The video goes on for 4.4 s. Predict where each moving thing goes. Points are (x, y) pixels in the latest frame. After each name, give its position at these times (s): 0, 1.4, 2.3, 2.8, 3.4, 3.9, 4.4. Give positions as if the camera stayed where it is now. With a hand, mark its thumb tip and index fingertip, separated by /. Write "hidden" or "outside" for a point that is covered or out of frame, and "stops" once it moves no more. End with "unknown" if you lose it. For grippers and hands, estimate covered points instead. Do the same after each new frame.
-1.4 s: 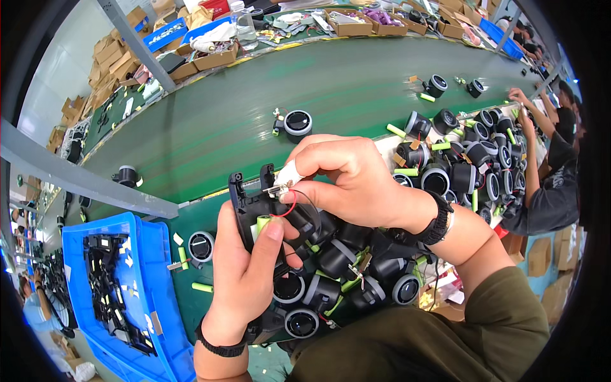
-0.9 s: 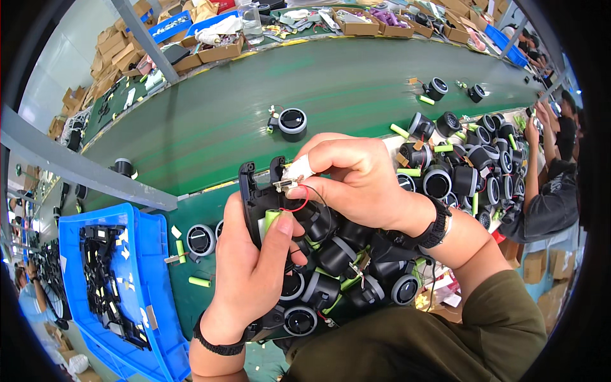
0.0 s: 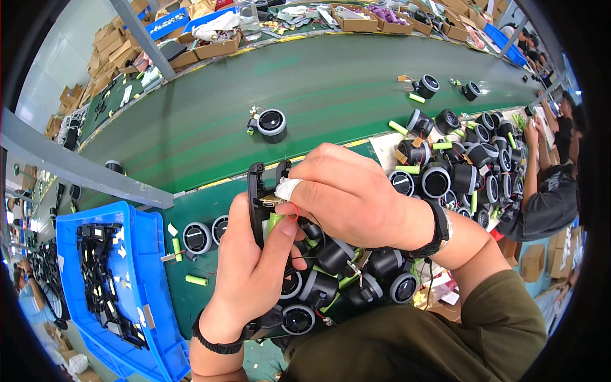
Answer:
black bracket assembly with green battery and round head: (269, 218) (267, 225) (242, 195) (161, 142) (145, 139) stops
round black head unit with wired green battery: (271, 125) (271, 125) (271, 125) (202, 150) (302, 182) (317, 175) (316, 184)
left hand: (288, 217)/(281, 206) (290, 233)/(269, 212) (267, 199)/(255, 192) (156, 149)/(162, 148) (158, 274)/(161, 247) (96, 287)/(97, 289) (105, 49)/(102, 51)
right hand: (292, 206)/(293, 191) (285, 222)/(292, 201) (251, 181)/(253, 169) (214, 168)/(203, 143) (328, 185)/(293, 178) (327, 170)/(302, 165) (316, 184)/(304, 169)

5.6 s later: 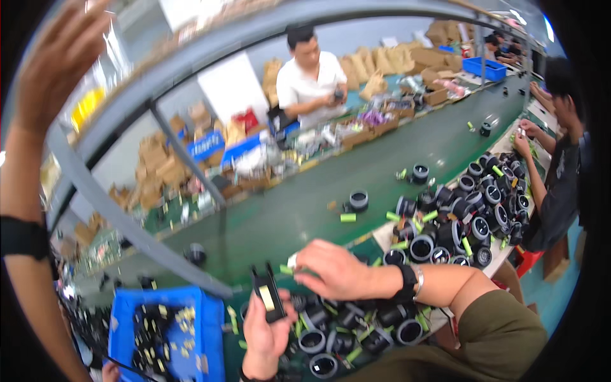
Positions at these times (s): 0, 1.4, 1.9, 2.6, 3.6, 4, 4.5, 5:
round black head unit with wired green battery: hidden (318, 282) (308, 283) hidden (286, 307) (292, 308) (304, 311) (305, 320)
black plastic bracket with white adhesive pad: (268, 296) (221, 336) (237, 325) (273, 305) (264, 314) (270, 313) (274, 312) (277, 317)
left hand: (256, 288)/(274, 270) (209, 343)/(216, 326) (223, 330)/(235, 316) (262, 312)/(273, 297) (263, 314)/(268, 306) (274, 315)/(277, 305) (281, 316)/(283, 306) (283, 321)/(287, 310)
right hand: (298, 279)/(294, 267) (279, 260)/(281, 257) (270, 283)/(257, 275) (291, 315)/(277, 311) (278, 296)/(272, 291) (279, 298)/(276, 294) (283, 298)/(283, 293) (286, 310)/(284, 303)

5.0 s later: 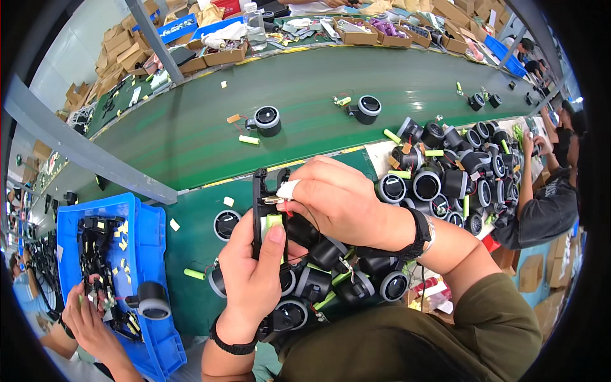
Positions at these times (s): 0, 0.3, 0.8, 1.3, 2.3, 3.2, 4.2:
round black head unit with wired green battery: (301, 230) (299, 235) (300, 253) (330, 305) (387, 306) (278, 132) (250, 137)
black plastic bracket with white adhesive pad: (266, 216) (265, 219) (260, 234) (275, 276) (330, 276) (266, 118) (248, 120)
left hand: (277, 225)/(283, 208) (276, 228)/(281, 212) (276, 253)/(279, 231) (320, 321)/(298, 295) outside/(263, 350) (228, 308)/(212, 302) (230, 305)/(215, 293)
right hand: (283, 208)/(287, 195) (283, 213)/(286, 200) (284, 230)/(289, 216) (326, 298)/(336, 297) (406, 308)/(400, 289) (271, 108)/(275, 92) (442, 258)/(430, 251)

